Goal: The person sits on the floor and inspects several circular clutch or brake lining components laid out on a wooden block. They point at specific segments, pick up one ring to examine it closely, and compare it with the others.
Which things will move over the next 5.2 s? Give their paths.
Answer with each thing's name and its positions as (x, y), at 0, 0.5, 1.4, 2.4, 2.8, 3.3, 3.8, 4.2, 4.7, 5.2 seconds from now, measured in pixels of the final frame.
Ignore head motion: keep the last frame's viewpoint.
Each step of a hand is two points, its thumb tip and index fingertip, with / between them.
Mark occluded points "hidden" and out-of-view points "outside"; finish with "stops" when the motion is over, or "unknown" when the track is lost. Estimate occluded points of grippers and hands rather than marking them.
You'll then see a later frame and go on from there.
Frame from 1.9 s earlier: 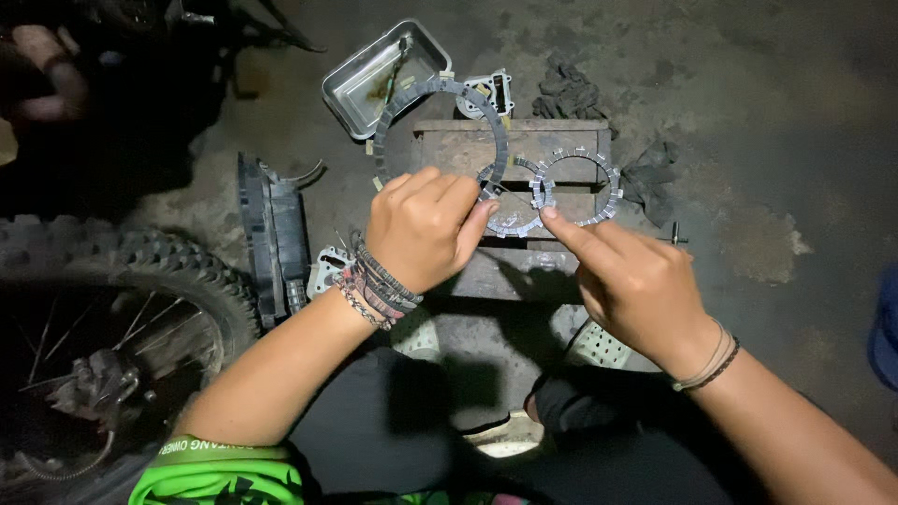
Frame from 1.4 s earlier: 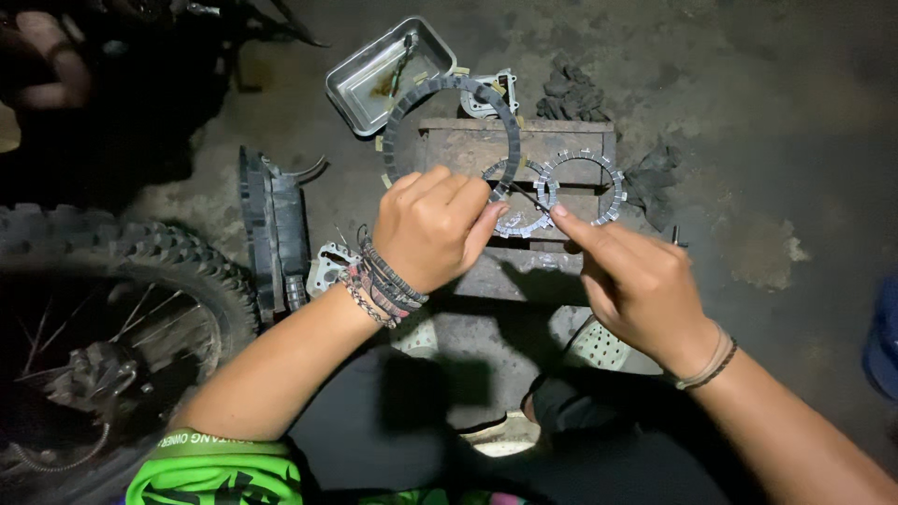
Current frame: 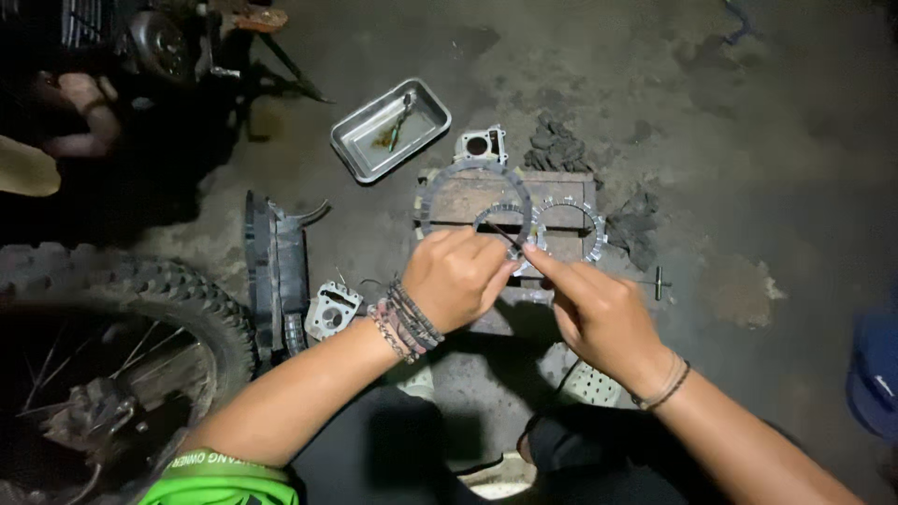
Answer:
dark clutch friction plate ring: (477, 213) (455, 201) (466, 207) (442, 186) (450, 190) (476, 210) (470, 206) (449, 188) (455, 193) (463, 203)
thin metal file: (508, 237) (533, 240) (517, 243) (527, 243) (524, 245) (504, 240) (509, 240) (535, 242) (526, 243) (514, 243)
left hand: (515, 263)/(491, 266) (499, 246)/(471, 255) (506, 256)/(483, 263) (488, 238)/(469, 240) (496, 245)/(474, 248) (512, 263)/(491, 267) (513, 260)/(490, 266) (494, 235)/(467, 252) (500, 244)/(473, 254) (504, 249)/(481, 260)
right hand: (566, 295)/(528, 254) (590, 300)/(555, 256) (581, 296)/(540, 262) (599, 295)/(555, 264) (595, 297)/(547, 263) (575, 302)/(531, 262) (580, 302)/(537, 262) (613, 285)/(562, 252) (604, 286)/(553, 252) (593, 297)/(535, 254)

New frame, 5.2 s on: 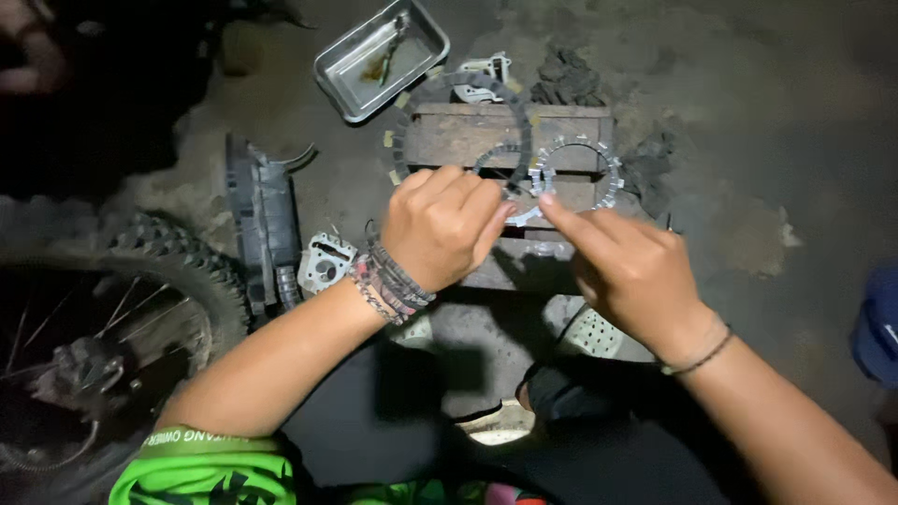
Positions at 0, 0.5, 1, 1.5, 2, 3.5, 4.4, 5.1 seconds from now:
dark clutch friction plate ring: (462, 142) (469, 148) (443, 134) (454, 136) (462, 146) (454, 132) (464, 143) (464, 142)
thin metal file: (521, 189) (508, 183) (531, 190) (533, 193) (527, 194) (539, 192) (544, 174) (528, 188)
left hand: (509, 197)/(483, 210) (515, 205)/(485, 219) (491, 187)/(459, 207) (502, 195)/(474, 204) (508, 204)/(482, 210) (503, 191)/(476, 201) (508, 202)/(483, 207) (512, 201)/(483, 210)
right hand: (608, 250)/(545, 203) (590, 253)/(533, 197) (612, 251)/(558, 206) (608, 247)/(560, 212) (604, 249)/(556, 216) (618, 237)/(566, 204) (608, 230)/(569, 194) (622, 243)/(553, 200)

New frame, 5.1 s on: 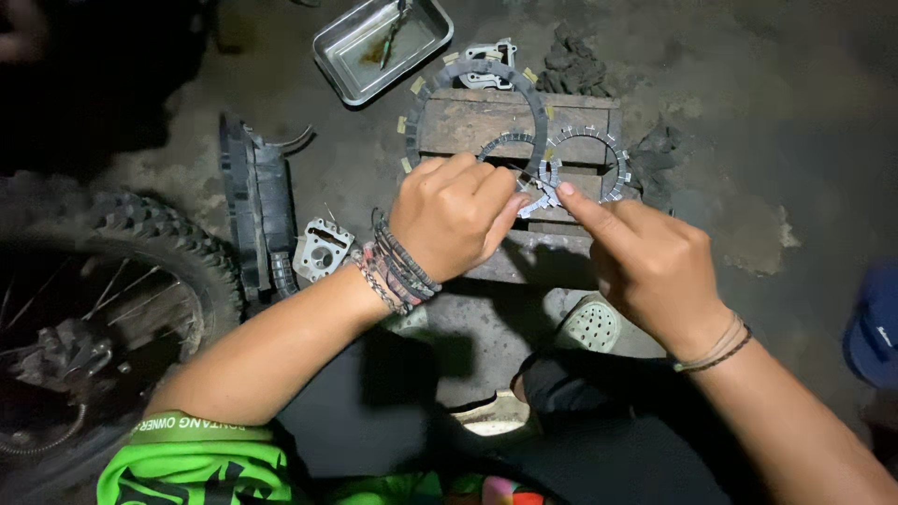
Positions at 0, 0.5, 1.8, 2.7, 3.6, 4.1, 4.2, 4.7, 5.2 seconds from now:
dark clutch friction plate ring: (476, 129) (483, 138) (481, 139) (462, 119) (472, 127) (466, 113) (471, 116) (470, 118) (468, 123)
thin metal file: (539, 180) (536, 191) (523, 177) (548, 178) (538, 185) (562, 183) (559, 184) (546, 188) (539, 177)
left hand: (523, 192)/(492, 201) (523, 201)/(495, 207) (520, 195)/(495, 204) (505, 176)/(477, 187) (511, 189)/(481, 196) (510, 180)/(474, 186) (513, 183)/(481, 188) (515, 183)/(481, 192) (518, 181)/(482, 197)
right hand: (633, 240)/(565, 193) (609, 245)/(560, 205) (610, 243)/(550, 199) (632, 244)/(574, 193) (632, 250)/(563, 201) (647, 242)/(592, 196) (647, 239)/(590, 197) (645, 247)/(576, 202) (633, 249)/(565, 198)

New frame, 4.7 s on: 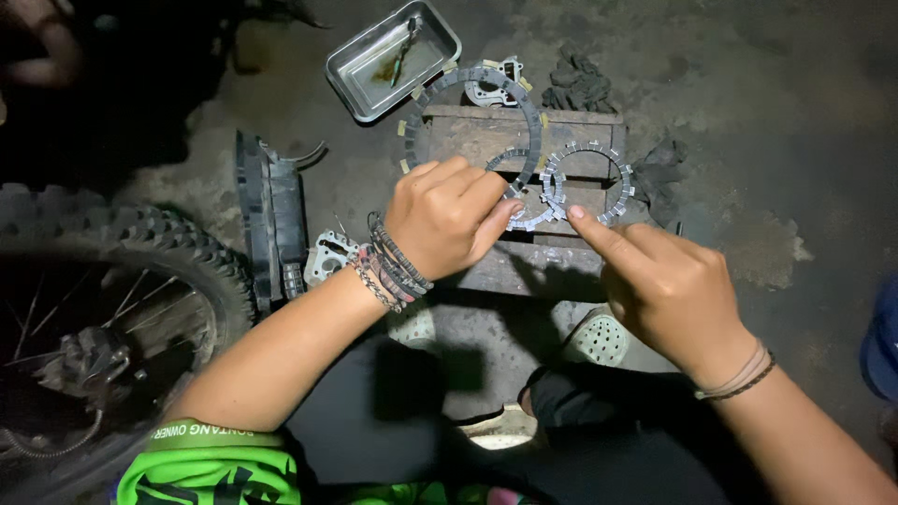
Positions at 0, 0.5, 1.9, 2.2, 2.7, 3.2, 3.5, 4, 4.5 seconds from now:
dark clutch friction plate ring: (471, 135) (469, 140) (467, 134) (465, 137) (475, 143) (465, 136) (466, 137) (472, 139) (486, 151)
thin metal file: (547, 201) (540, 191) (544, 193) (540, 193) (530, 190) (547, 196) (545, 196) (548, 194) (537, 202)
right hand: (646, 258)/(576, 215) (634, 261)/(565, 211) (635, 257)/(571, 211) (623, 267)/(567, 211) (619, 255)/(556, 206) (626, 253)/(574, 210) (634, 263)/(573, 209) (641, 261)/(575, 207) (626, 267)/(559, 217)

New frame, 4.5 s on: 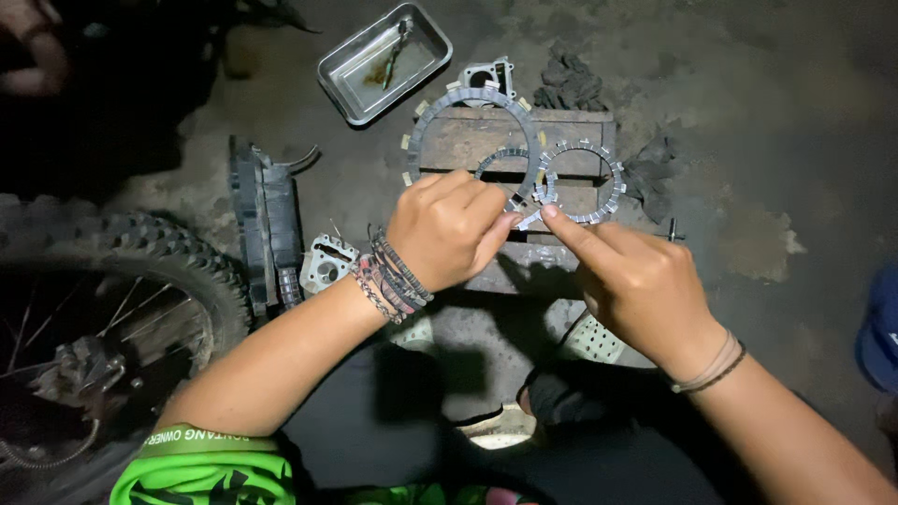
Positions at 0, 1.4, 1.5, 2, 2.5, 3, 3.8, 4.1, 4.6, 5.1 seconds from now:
dark clutch friction plate ring: (473, 151) (454, 144) (457, 145) (455, 141) (457, 141) (468, 148) (466, 146) (474, 150) (436, 126) (455, 133)
thin metal file: (526, 201) (525, 196) (526, 194) (528, 192) (528, 192) (517, 187) (529, 193) (528, 196) (545, 202) (547, 188)
left hand: (512, 211)/(483, 219) (501, 196)/(468, 209) (504, 200)/(469, 214) (497, 193)/(471, 206) (501, 195)/(471, 204) (509, 205)/(485, 209) (508, 204)/(480, 209) (519, 210)/(488, 216) (489, 180)/(457, 193) (501, 193)/(471, 203)
right hand: (617, 264)/(548, 215) (617, 265)/(551, 215) (618, 255)/(549, 208) (616, 266)/(552, 210) (601, 258)/(552, 207) (605, 255)/(542, 203) (609, 254)/(555, 208) (604, 263)/(554, 210) (637, 282)/(572, 212) (618, 238)/(573, 201)

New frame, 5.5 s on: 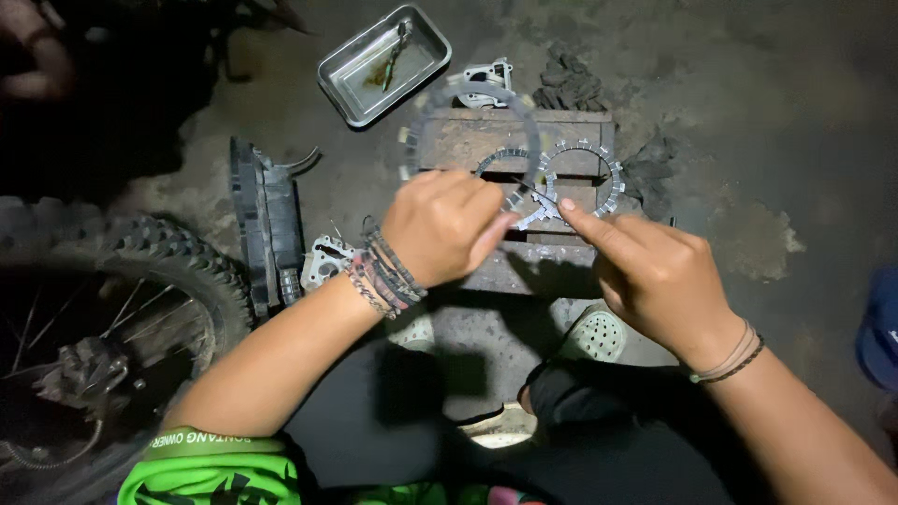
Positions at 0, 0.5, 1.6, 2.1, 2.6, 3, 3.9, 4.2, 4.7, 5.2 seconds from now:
dark clutch friction plate ring: (471, 147) (477, 153) (467, 142) (479, 152) (473, 152) (492, 163) (450, 133) (457, 136) (465, 144) (485, 164)
thin metal file: (542, 195) (536, 197) (549, 200) (540, 197) (547, 200) (534, 197) (570, 194) (556, 191) (549, 195) (524, 193)
left hand: (515, 213)/(488, 213) (514, 218)/(490, 219) (507, 205)/(478, 208) (518, 216)/(492, 219) (513, 212)/(483, 218) (527, 225)/(499, 234) (496, 189)/(465, 202) (504, 195)/(470, 207) (507, 204)/(480, 210) (528, 221)/(497, 230)
right hand: (628, 249)/(567, 209) (624, 256)/(560, 211) (638, 251)/(576, 211) (626, 258)/(562, 209) (635, 249)/(572, 210) (620, 251)/(559, 212) (656, 245)/(598, 206) (640, 240)/(587, 204) (640, 239)/(577, 206) (606, 221)/(549, 210)

